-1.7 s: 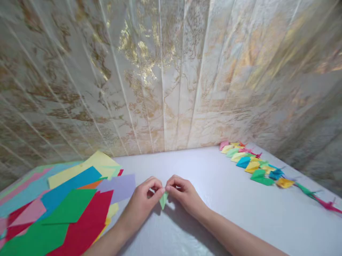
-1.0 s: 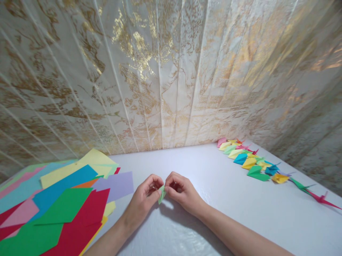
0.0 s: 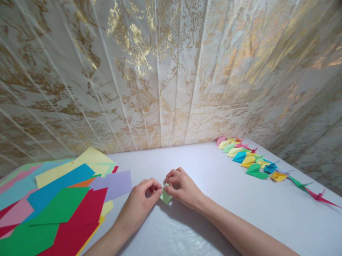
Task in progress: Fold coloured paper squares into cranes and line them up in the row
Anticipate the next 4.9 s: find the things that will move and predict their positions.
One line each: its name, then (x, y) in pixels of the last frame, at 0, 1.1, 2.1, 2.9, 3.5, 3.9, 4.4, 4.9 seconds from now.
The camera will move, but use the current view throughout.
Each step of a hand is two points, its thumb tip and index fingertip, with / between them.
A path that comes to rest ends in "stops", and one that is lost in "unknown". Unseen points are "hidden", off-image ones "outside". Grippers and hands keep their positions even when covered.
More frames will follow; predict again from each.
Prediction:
light green folded paper: (166, 195) (164, 198) (166, 197) (166, 192) (166, 196) (165, 197) (163, 196) (162, 189)
left hand: (162, 190)/(161, 196) (158, 194)/(163, 197) (159, 193)/(163, 198) (161, 187)/(163, 192) (164, 184)/(163, 192) (163, 185)/(165, 189) (161, 179)/(162, 190) (156, 189)/(159, 179)
right hand: (165, 188)/(173, 196) (173, 191)/(167, 195) (174, 195)/(166, 193) (169, 186)/(168, 188) (167, 191)/(166, 187) (167, 192)/(166, 188) (166, 191)/(167, 189) (165, 187)/(157, 188)

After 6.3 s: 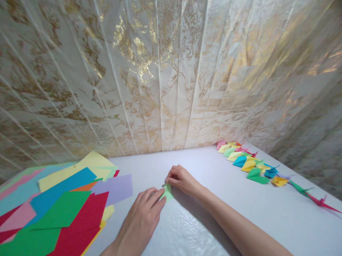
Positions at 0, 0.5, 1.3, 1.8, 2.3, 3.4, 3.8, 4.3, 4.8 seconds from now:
light green folded paper: (167, 192) (168, 192) (167, 192) (165, 193) (168, 192) (166, 195) (168, 197) (167, 199) (164, 199)
left hand: (156, 206)/(169, 201) (156, 207)/(168, 200) (153, 206)/(169, 196) (154, 206)/(170, 195) (156, 206)/(171, 192) (159, 208)/(168, 192) (159, 209)/(162, 220) (160, 209)/(168, 201) (162, 206)/(165, 206)
right hand: (165, 180)/(167, 183) (165, 180)/(168, 182) (167, 178)/(169, 179) (164, 185)/(169, 166) (167, 175)/(168, 163) (169, 185)/(166, 187) (167, 181)/(164, 189) (170, 189)/(165, 190) (170, 202)/(168, 203)

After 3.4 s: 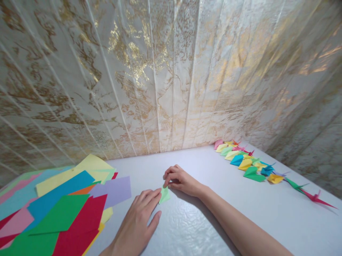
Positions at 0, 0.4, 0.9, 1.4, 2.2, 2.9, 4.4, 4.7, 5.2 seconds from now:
left hand: (157, 209)/(166, 193) (157, 210)/(160, 220) (159, 210)/(166, 202) (160, 207)/(163, 207) (161, 193)/(163, 197) (161, 188)/(161, 195) (161, 196)/(163, 194) (159, 200)/(163, 194) (160, 201)/(163, 194)
right hand: (167, 185)/(165, 188) (165, 182)/(162, 190) (168, 190)/(163, 191) (168, 202)/(166, 204) (168, 195)/(167, 193) (164, 197)/(164, 192) stops

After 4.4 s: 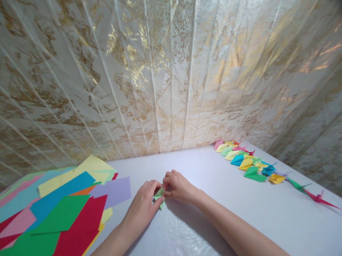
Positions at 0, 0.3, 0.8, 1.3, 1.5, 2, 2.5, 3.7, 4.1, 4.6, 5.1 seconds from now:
right hand: (162, 197)/(165, 193) (163, 195)/(166, 193) (163, 194)/(166, 193) (162, 199)/(166, 194) (162, 198)/(165, 193) (163, 197)/(166, 194) (164, 196)/(165, 195) (168, 197)/(165, 193) (167, 196)/(165, 193) (166, 197)/(165, 192) (164, 209)/(164, 193)

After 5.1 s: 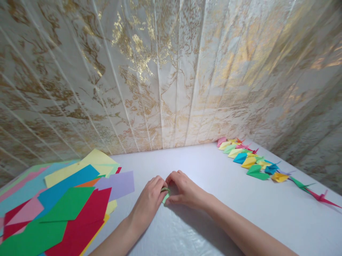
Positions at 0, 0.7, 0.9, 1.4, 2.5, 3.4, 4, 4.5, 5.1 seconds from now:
light green folded paper: (166, 195) (164, 194) (165, 196) (167, 192) (168, 186) (167, 191) (167, 190) (166, 195) (164, 189)
left hand: (164, 192)/(167, 193) (157, 202)/(160, 192) (157, 201)/(160, 194) (160, 203)/(166, 198) (165, 210)/(171, 200) (164, 211)/(171, 201) (167, 213)/(170, 196) (170, 219)/(169, 208) (166, 219)/(170, 203)
right hand: (167, 203)/(167, 188) (169, 190)/(158, 190) (168, 193)/(161, 197) (171, 190)/(163, 189) (167, 186)/(164, 180) (167, 182)/(166, 169) (167, 187)/(163, 172) (164, 188)/(166, 170) (164, 196)/(163, 171)

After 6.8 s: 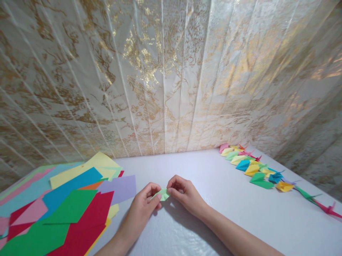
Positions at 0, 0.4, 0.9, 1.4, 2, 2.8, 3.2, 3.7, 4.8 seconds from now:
light green folded paper: (162, 195) (163, 194) (163, 194) (164, 196) (165, 196) (167, 198) (164, 188) (162, 193) (163, 195)
left hand: (165, 193)/(161, 196) (163, 190)/(164, 193) (159, 192)/(161, 199) (161, 193)/(159, 201) (161, 191)/(160, 200) (163, 197)/(164, 203) (158, 191)/(157, 200) (163, 193)/(162, 198) (163, 195)/(160, 202)
right hand: (168, 190)/(168, 192) (169, 191)/(170, 195) (167, 190)/(166, 191) (165, 193)/(168, 195) (167, 189)/(172, 194) (167, 191)/(170, 195) (162, 194)/(168, 196) (165, 190)/(164, 184) (164, 192)/(167, 196)

